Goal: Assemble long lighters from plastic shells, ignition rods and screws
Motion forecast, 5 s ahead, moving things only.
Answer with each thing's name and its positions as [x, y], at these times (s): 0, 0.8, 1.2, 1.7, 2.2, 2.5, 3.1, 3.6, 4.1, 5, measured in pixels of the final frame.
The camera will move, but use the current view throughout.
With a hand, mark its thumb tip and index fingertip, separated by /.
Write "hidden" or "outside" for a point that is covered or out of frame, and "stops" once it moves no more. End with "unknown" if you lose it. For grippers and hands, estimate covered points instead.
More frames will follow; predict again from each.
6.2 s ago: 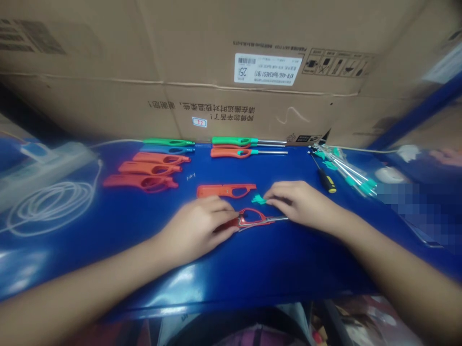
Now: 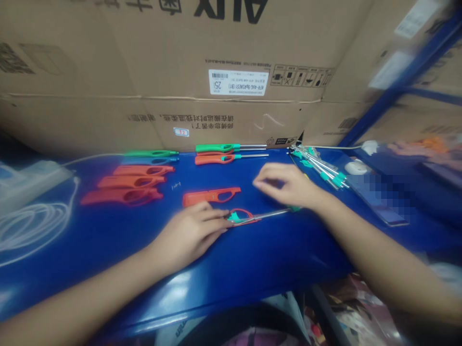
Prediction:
orange lighter body with metal rod: [238, 220] [231, 223] stops
small piezo igniter with wire: hidden hidden hidden hidden hidden [297, 143] [224, 208] [222, 208] [230, 220] [221, 212]
teal plastic collar: [295, 209] [293, 211] [294, 212] [294, 212] [293, 211] [292, 211] [286, 205] stops
left hand: [224, 229]/[235, 225] [215, 232]/[217, 216] [216, 230]/[218, 214] [216, 230]/[220, 212] [216, 230]/[220, 213] [219, 229]/[221, 214] [224, 214]/[234, 209] [222, 218]/[224, 213] [225, 228]/[232, 217] [219, 217]/[221, 214]
right hand: [260, 184]/[257, 186] [307, 159]/[312, 156] [308, 158]/[313, 155] [312, 160]/[313, 154] [308, 156]/[312, 152] [294, 146]/[299, 145] [227, 217]/[232, 210] [237, 213]/[237, 215] [235, 222]/[236, 222] [236, 226]/[233, 222]

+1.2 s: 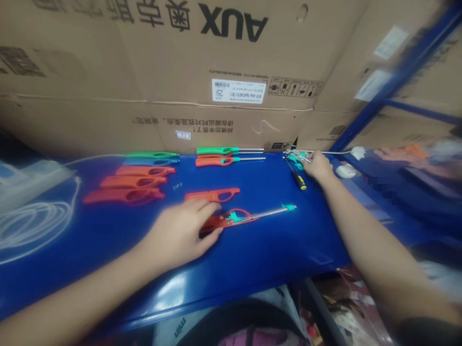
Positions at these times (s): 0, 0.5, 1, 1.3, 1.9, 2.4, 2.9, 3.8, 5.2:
small piezo igniter with wire: hidden hidden hidden [291, 147] [226, 206] [224, 205] [231, 217] [223, 209] [227, 212]
teal plastic collar: [289, 208] [290, 208] [289, 207] [288, 207] [283, 201] stops
left hand: [217, 227]/[219, 212] [218, 227]/[221, 210] [218, 227]/[221, 211] [221, 226]/[222, 212] [226, 211]/[235, 206] [224, 214]/[226, 210] [227, 224]/[234, 214] [221, 214]/[223, 211] [227, 218]/[225, 216]
right hand: [302, 162]/[306, 159] [305, 163]/[307, 157] [302, 159]/[305, 156] [290, 150]/[294, 149] [229, 214]/[233, 208] [238, 210]/[238, 212] [236, 218]/[237, 218] [237, 223]/[233, 219] [234, 209]/[239, 211]

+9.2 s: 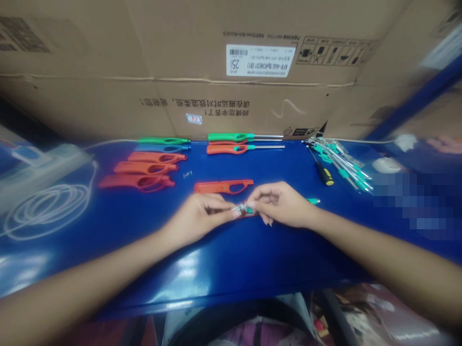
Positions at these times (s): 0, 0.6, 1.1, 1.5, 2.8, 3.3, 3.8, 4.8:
left hand: [240, 216]/[245, 210] [238, 213]/[240, 210] [240, 214]/[244, 209] [241, 215]/[243, 209] [240, 214]/[243, 208] [239, 213]/[241, 208] [239, 213]/[241, 209] [228, 219]/[231, 217]
right hand: [244, 208]/[249, 209] [246, 204]/[246, 204] [245, 206]/[248, 207] [244, 206]/[248, 209] [245, 206]/[247, 208] [246, 202]/[246, 205] [245, 207]/[248, 206] [249, 196]/[249, 202]

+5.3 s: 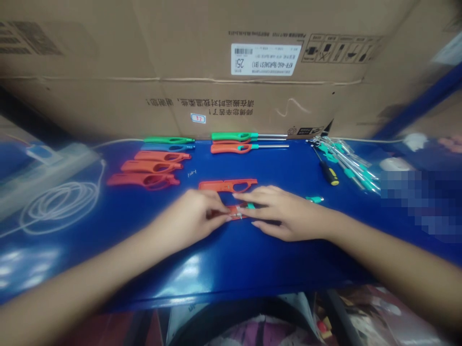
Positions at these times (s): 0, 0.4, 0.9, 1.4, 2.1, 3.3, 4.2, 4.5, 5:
orange shell cover half: [227, 185] [227, 185] [227, 185] [227, 185] [227, 185] [227, 185] [229, 185] [231, 185] [240, 196]
left hand: [231, 217]/[236, 218] [231, 217]/[235, 217] [228, 218]/[235, 212] [236, 219]/[247, 216] [236, 220]/[246, 215] [236, 220]/[243, 214] [206, 198]/[222, 190] [211, 194]/[222, 189] [228, 206]/[238, 191]
right hand: [257, 225]/[237, 216] [261, 226]/[238, 212] [266, 212]/[257, 209] [258, 212]/[257, 212] [257, 211]/[257, 211] [271, 213]/[266, 213] [277, 191]/[252, 191] [266, 193]/[251, 182] [258, 204]/[250, 185]

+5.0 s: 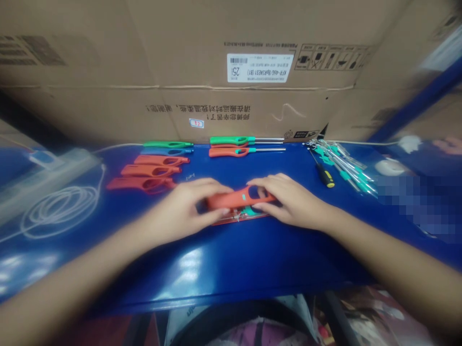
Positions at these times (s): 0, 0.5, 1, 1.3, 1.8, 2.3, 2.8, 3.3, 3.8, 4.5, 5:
orange lighter body with metal rod: [240, 217] [238, 217] [238, 217] [239, 214] [239, 212] [241, 198] [239, 211] [236, 215] [236, 207] [237, 203] [231, 189]
orange shell cover half: [237, 199] [237, 213] [236, 213] [237, 210] [238, 209] [240, 196] [237, 209] [235, 213] [235, 205] [236, 202] [228, 189]
teal plastic collar: hidden [315, 202] [313, 198] [311, 195] [310, 191] [314, 186] [311, 191] [308, 196] hidden hidden [280, 175]
left hand: [225, 209]/[234, 194] [221, 224]/[226, 216] [223, 224]/[228, 216] [222, 221]/[230, 210] [233, 219]/[230, 214] [227, 207]/[224, 202] [234, 220]/[231, 203] [238, 224]/[231, 216] [231, 216]/[224, 210] [228, 213]/[220, 209] [219, 199]/[213, 196]
right hand: [255, 206]/[247, 188] [252, 220]/[245, 207] [254, 221]/[245, 205] [257, 216]/[247, 205] [258, 210]/[255, 208] [260, 200]/[260, 198] [257, 203]/[263, 211] [255, 216]/[245, 211] [261, 206]/[261, 203] [262, 202]/[271, 204] [280, 178]/[278, 171]

